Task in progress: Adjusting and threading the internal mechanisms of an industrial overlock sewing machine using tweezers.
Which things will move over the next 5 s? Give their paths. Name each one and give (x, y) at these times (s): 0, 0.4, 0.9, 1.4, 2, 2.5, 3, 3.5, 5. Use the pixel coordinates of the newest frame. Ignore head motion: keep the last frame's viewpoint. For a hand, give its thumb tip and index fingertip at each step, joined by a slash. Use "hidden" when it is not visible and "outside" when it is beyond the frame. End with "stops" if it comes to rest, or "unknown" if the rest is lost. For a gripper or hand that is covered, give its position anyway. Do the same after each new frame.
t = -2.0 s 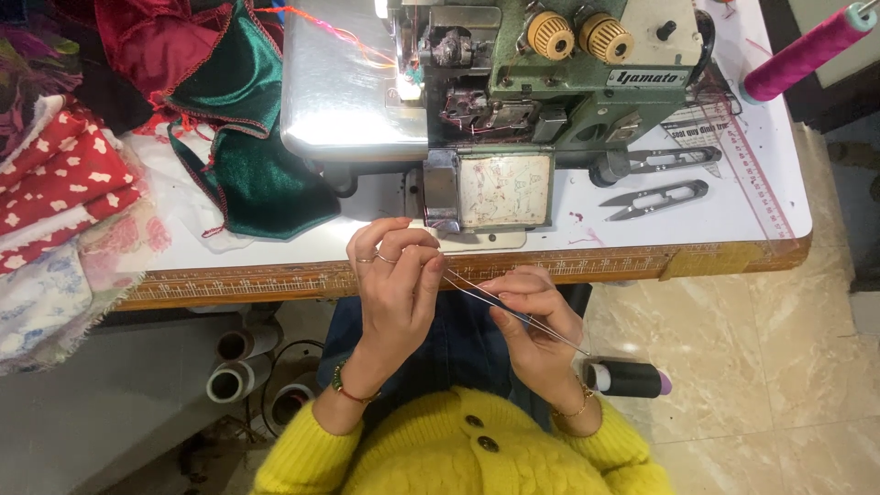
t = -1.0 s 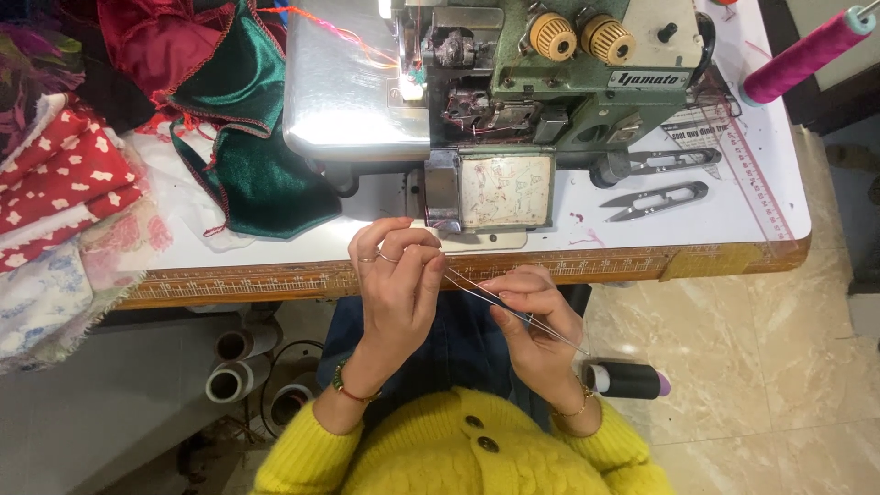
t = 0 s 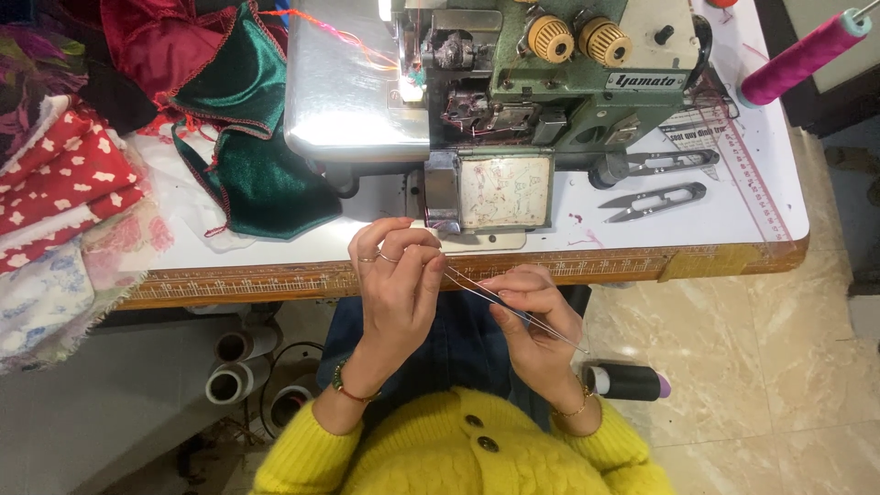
metal tweezers: (513, 308) (516, 309) (514, 308) (516, 309) (568, 271) (560, 266) (542, 267) (537, 265) (501, 305)
right hand: (485, 301)/(495, 303) (487, 300)/(497, 302) (486, 301)/(497, 303) (487, 299)/(497, 301) (549, 256)/(556, 247) (544, 250)/(551, 246) (525, 256)/(527, 248) (520, 256)/(525, 250) (472, 304)/(481, 290)

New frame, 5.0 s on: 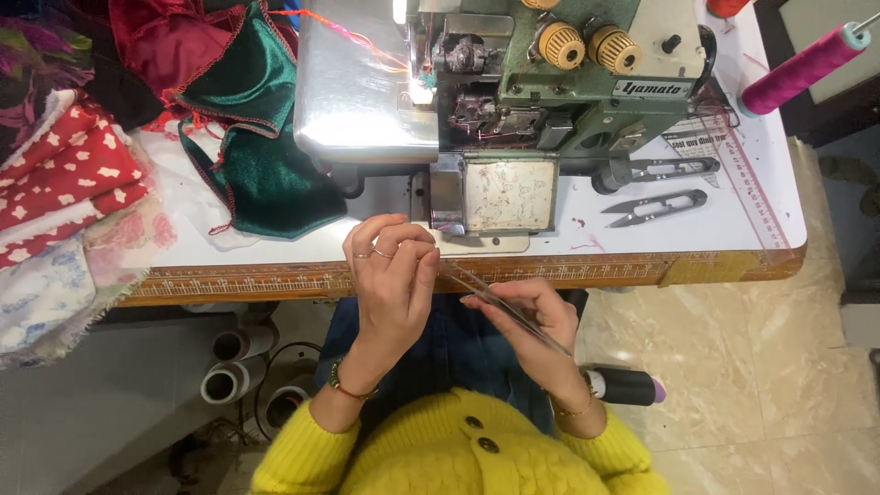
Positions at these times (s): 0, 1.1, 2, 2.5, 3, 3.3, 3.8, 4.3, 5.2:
metal tweezers: (506, 307) (530, 297) (521, 305) (517, 302) (521, 299) (521, 299) (522, 300) (522, 301) (516, 287)
right hand: (477, 306)/(486, 292) (510, 289)/(511, 281) (490, 299)/(504, 284) (489, 296)/(505, 291) (493, 291)/(508, 288) (494, 290)/(507, 289) (494, 293)/(507, 292) (494, 293)/(507, 292) (483, 275)/(496, 278)

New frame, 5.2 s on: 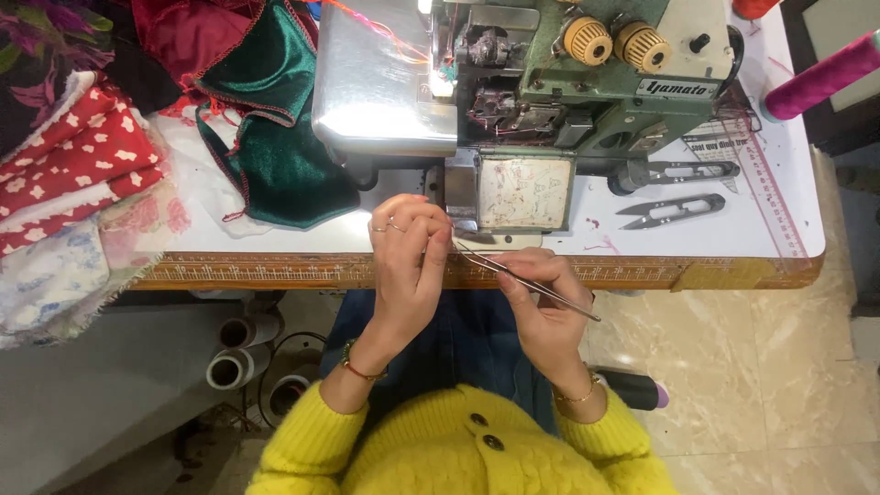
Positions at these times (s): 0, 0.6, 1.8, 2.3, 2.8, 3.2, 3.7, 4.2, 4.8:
metal tweezers: (528, 282) (540, 288) (536, 289) (529, 294) (526, 290) (528, 291) (539, 283) (540, 194) (536, 156)
thin pink thread: hidden hidden (453, 231) (454, 228) (457, 233) (458, 233) (453, 224) (475, 129) (474, 97)
left hand: (445, 228)/(447, 252) (448, 229)/(451, 246) (442, 232)/(457, 224) (453, 233)/(454, 241) (457, 232)/(455, 243) (459, 232)/(457, 243) (445, 225)/(449, 205) (409, 204)/(406, 192) (411, 206)/(407, 196)
right hand: (496, 269)/(508, 272) (509, 269)/(519, 276) (508, 273)/(517, 284) (501, 278)/(513, 286) (494, 273)/(506, 280) (495, 273)/(506, 280) (510, 261)/(516, 275) (515, 163)/(517, 176) (511, 126)/(511, 139)

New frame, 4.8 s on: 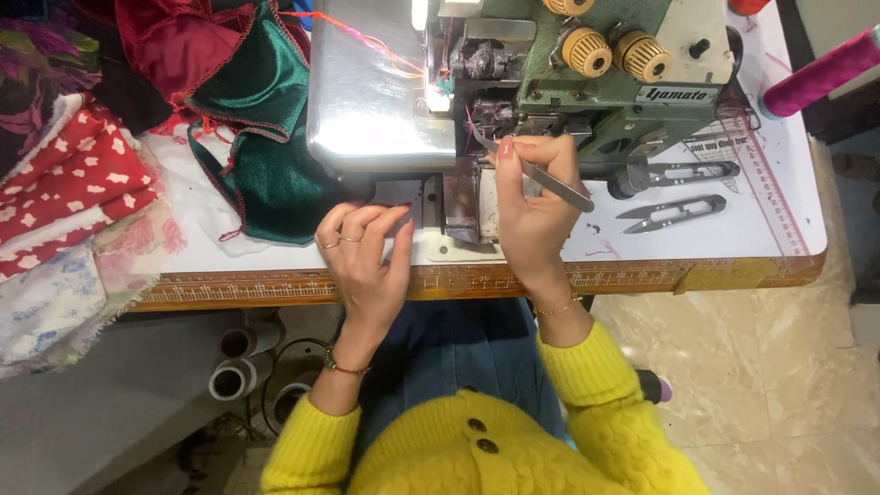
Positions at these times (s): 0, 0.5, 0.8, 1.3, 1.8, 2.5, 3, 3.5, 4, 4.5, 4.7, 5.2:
metal tweezers: (535, 172) (531, 165) (529, 159) (534, 154) (537, 174) (527, 157) (524, 159) (524, 158) (522, 150) (542, 193) (552, 231) (484, 288)
left hand: (409, 222)/(405, 212) (408, 221)/(406, 212) (408, 221)/(406, 212) (409, 221)/(407, 213) (409, 221)/(409, 213) (409, 222)/(410, 216) (410, 223)/(411, 217) (411, 223)/(412, 217) (410, 223)/(411, 217) (408, 212)/(388, 188) (413, 191)/(396, 161) (418, 294)/(474, 250)
right hand: (509, 143)/(508, 155) (506, 134)/(506, 148) (504, 130)/(504, 142) (508, 125)/(512, 134) (510, 150)/(517, 156) (500, 133)/(504, 141) (501, 135)/(505, 143) (500, 132)/(504, 140) (494, 126)/(500, 130) (529, 190)/(529, 173) (577, 246)/(533, 196) (526, 403)/(501, 312)

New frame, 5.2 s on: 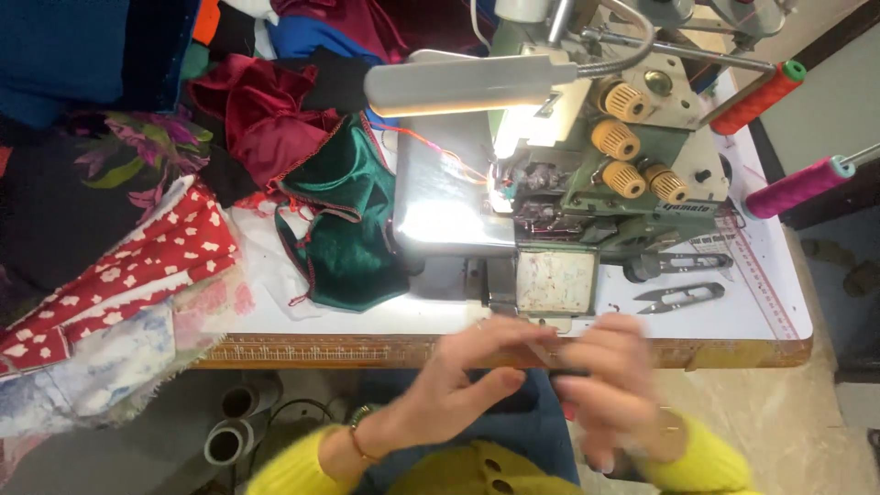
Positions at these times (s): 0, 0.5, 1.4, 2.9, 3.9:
metal tweezers: (554, 363) (360, 300) (371, 292) (426, 191) hidden
shiny metal cloth plate: (447, 165) (447, 165) (418, 146) (368, 61) hidden
left hand: (519, 369)/(552, 332) (353, 313)/(382, 318) (370, 302)/(385, 294) (405, 201)/(396, 194) (437, 181)/(455, 178)
right hand: (603, 468)/(567, 385) (531, 326)/(527, 306) (478, 244)/(475, 270) (593, 297)/(592, 290) (588, 300)/(587, 291)

